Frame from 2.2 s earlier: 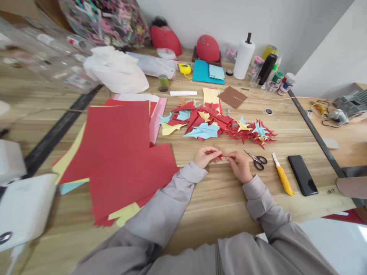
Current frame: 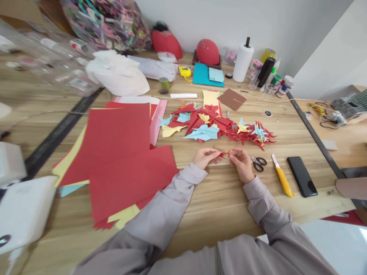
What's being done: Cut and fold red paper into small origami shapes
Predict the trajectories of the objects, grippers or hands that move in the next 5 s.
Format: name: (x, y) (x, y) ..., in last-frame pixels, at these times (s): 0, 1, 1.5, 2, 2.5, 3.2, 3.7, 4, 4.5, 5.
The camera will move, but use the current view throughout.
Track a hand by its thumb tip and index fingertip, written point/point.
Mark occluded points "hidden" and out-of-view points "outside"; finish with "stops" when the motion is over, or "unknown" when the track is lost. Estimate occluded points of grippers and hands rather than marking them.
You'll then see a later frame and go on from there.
left hand: (221, 153)/(220, 153) (222, 154)/(221, 155) (222, 154)/(221, 155) (224, 157)/(222, 157) (224, 156)/(222, 157) (223, 157)/(220, 153) (225, 162)/(220, 157) (225, 161)/(221, 158) (224, 159)/(219, 161) (224, 157)/(221, 159)
right hand: (230, 156)/(233, 151) (228, 157)/(226, 158) (232, 155)/(231, 152) (230, 155)/(230, 154) (231, 154)/(232, 153) (228, 159)/(226, 157) (225, 160)/(225, 157) (224, 160)/(223, 160) (224, 161)/(223, 165) (226, 160)/(225, 164)

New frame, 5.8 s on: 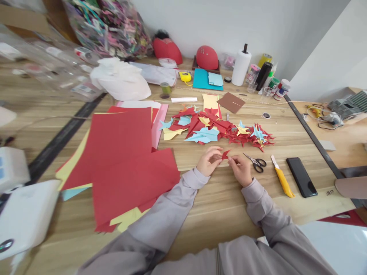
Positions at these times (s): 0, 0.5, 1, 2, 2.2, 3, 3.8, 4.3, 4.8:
black-handled scissors: (256, 163) (256, 163) (256, 163) (256, 163) (256, 163) (254, 161) (234, 172) (228, 176) (227, 175)
right hand: (229, 159)/(227, 162) (225, 164)/(224, 162) (227, 163)/(223, 161) (227, 164)/(224, 163) (227, 164)/(224, 163) (261, 164)/(259, 160) (237, 180)/(234, 175) (234, 182)/(225, 180) (231, 179)/(224, 178)

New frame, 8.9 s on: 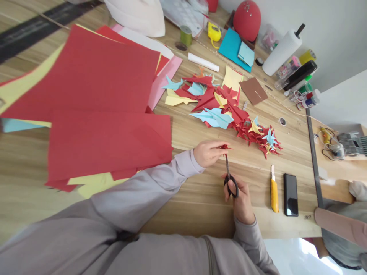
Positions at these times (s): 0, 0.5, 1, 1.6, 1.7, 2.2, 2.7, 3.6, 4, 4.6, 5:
small red origami piece: (225, 148) (224, 148) (224, 145) (229, 146) (229, 147) (230, 150) stops
left hand: (224, 152)/(228, 153) (223, 152)/(228, 153) (223, 149)/(228, 150) (226, 153)/(232, 150) (226, 153)/(232, 151) (226, 156)/(234, 153) stops

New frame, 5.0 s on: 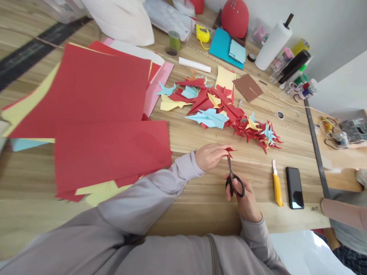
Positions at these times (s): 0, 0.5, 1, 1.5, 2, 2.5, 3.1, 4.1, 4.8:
small red origami piece: (229, 150) (229, 151) (228, 150) (228, 150) (228, 150) (228, 150) (228, 151) (224, 145) (220, 151)
black-handled scissors: (232, 177) (232, 177) (232, 177) (232, 177) (232, 177) (232, 177) (232, 178) (259, 162) (258, 168)
left hand: (225, 156)/(229, 156) (225, 155)/(229, 156) (224, 156)/(230, 154) (224, 156)/(229, 154) (224, 155)/(230, 154) (224, 156)/(230, 154) (224, 156)/(230, 155) (225, 146)/(225, 141) (226, 152)/(225, 147)
right hand: (234, 178)/(223, 178) (234, 178)/(223, 179) (234, 178)/(223, 179) (233, 179)/(223, 180) (234, 179)/(223, 180) (233, 180)/(224, 181) (232, 180)/(224, 181) (251, 168)/(250, 164) (223, 148)/(221, 147)

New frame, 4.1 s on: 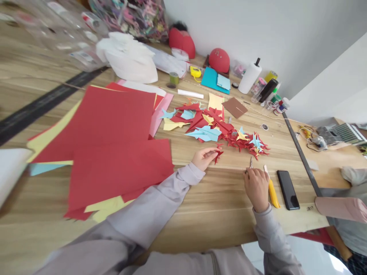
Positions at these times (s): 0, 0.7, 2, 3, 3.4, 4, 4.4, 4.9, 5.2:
left hand: (220, 154)/(219, 151) (221, 160)/(220, 156) (221, 160)/(218, 159) (220, 159)/(217, 159) (220, 159)/(216, 157) stops
right hand: (245, 173)/(244, 170) (218, 157)/(217, 156) (228, 149)/(225, 157) (218, 156)/(218, 158) (218, 156)/(218, 157) (217, 157)/(217, 156) (217, 158)/(219, 159) (218, 159)/(219, 160) (221, 155)/(223, 156)

